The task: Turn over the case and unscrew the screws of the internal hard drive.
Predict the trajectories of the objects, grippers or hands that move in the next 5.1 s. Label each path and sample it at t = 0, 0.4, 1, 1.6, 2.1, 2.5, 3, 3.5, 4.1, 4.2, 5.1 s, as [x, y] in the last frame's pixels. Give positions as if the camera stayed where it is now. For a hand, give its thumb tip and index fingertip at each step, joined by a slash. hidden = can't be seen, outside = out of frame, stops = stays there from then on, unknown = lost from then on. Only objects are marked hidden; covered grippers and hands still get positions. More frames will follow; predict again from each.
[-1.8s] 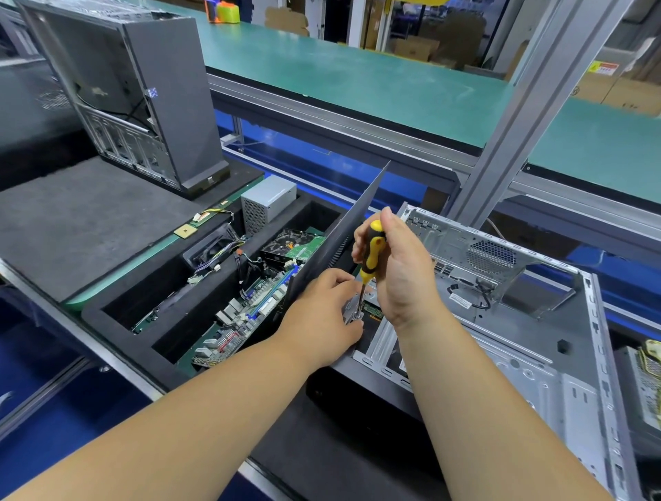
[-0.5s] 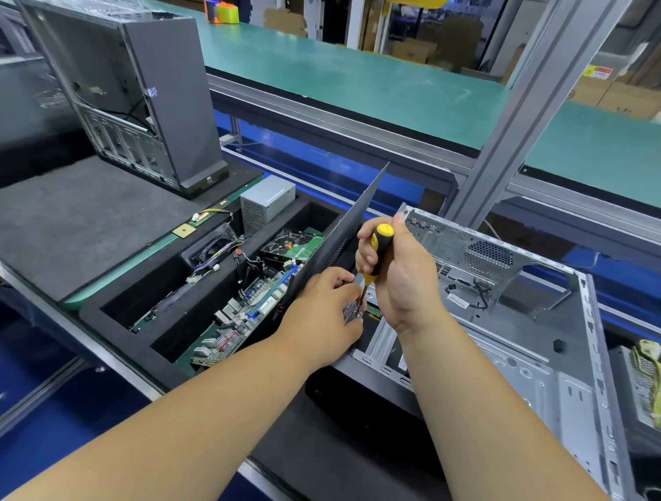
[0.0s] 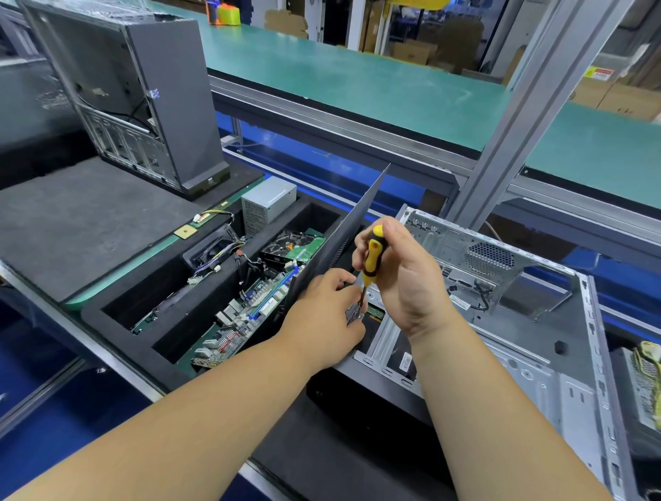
yellow and black screwdriver: [370, 270] [377, 274] [381, 272] [386, 270] [391, 271] [409, 257] [555, 337] outside outside outside outside
left hand: [360, 320]/[359, 300] [360, 318]/[360, 296] [365, 314]/[360, 295] [365, 314]/[363, 299] [362, 306]/[372, 290] [379, 296]/[378, 292] [456, 312]/[454, 310] outside outside outside outside
right hand: [379, 225]/[368, 241] [396, 216]/[371, 237] [392, 225]/[387, 243] [413, 221]/[384, 237] [445, 219]/[396, 240] [437, 216]/[426, 232] [629, 342]/[602, 349] outside outside outside outside

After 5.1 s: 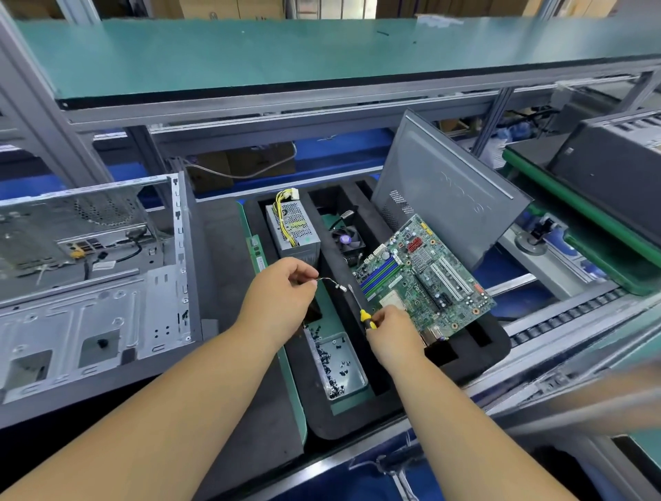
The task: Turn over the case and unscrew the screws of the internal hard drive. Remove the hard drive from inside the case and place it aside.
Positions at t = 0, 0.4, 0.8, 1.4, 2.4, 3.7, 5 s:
hard drive with green circuit board: outside outside outside outside outside outside [174, 189]
left hand: [311, 279]/[319, 275] [300, 271]/[308, 264] [147, 254]/[151, 245] outside outside outside [166, 195]/[177, 181]
right hand: [369, 325]/[374, 319] [365, 302]/[371, 292] [209, 238]/[205, 237] outside outside [32, 246]/[27, 250] [201, 179]/[203, 161]

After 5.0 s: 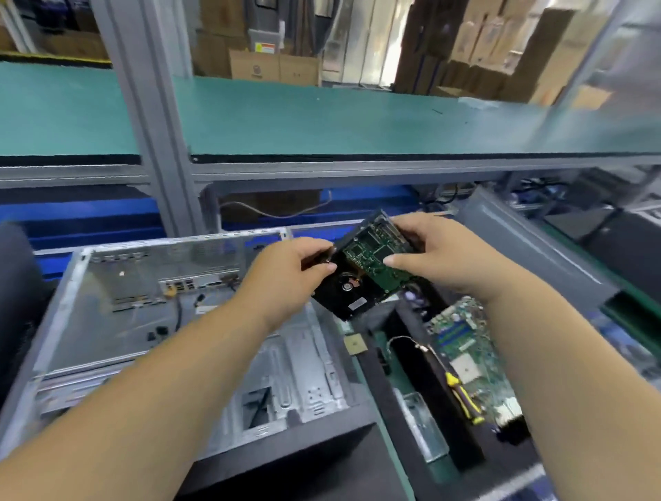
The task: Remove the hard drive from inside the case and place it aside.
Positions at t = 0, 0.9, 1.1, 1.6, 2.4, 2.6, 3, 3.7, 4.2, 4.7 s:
hard drive with green circuit board: [364, 267] [427, 303] [428, 308] [412, 324] [383, 344] hidden hidden hidden hidden hidden
open metal computer case: [191, 351] [191, 351] [191, 351] [191, 351] [191, 351] [191, 351] [203, 356] [210, 341] [204, 237] [204, 251]
left hand: [330, 264]/[338, 252] [393, 304]/[391, 294] [396, 307]/[393, 298] [393, 300]/[399, 294] [332, 300]/[340, 288] [262, 308]/[270, 293] [107, 340]/[65, 302] [61, 352]/[56, 350] [69, 262]/[57, 230] [64, 301]/[53, 266]
right hand: [384, 259]/[375, 240] [430, 303]/[444, 297] [433, 315]/[449, 309] [413, 327]/[423, 321] [371, 305]/[381, 308] [322, 282]/[329, 294] [289, 306]/[320, 295] [321, 309]/[320, 314] [312, 242]/[305, 229] [314, 264]/[306, 248]

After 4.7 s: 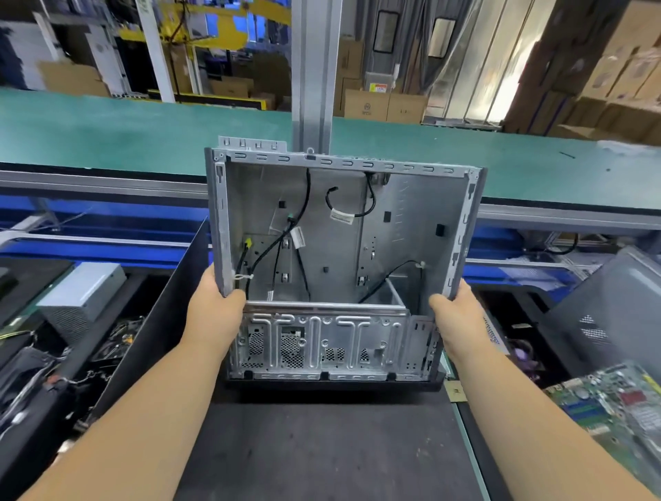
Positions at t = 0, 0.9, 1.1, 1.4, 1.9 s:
open metal computer case: [339, 271] [340, 288] [338, 285] [334, 271] [333, 256]
left hand: [237, 292]/[235, 263] [249, 329]/[227, 358] [250, 325]/[229, 355] [250, 308]/[229, 338] [256, 292]/[237, 321]
right hand: [435, 300]/[430, 284] [414, 345]/[423, 363] [404, 355]/[403, 354] [400, 335]/[396, 337] [393, 315]/[389, 319]

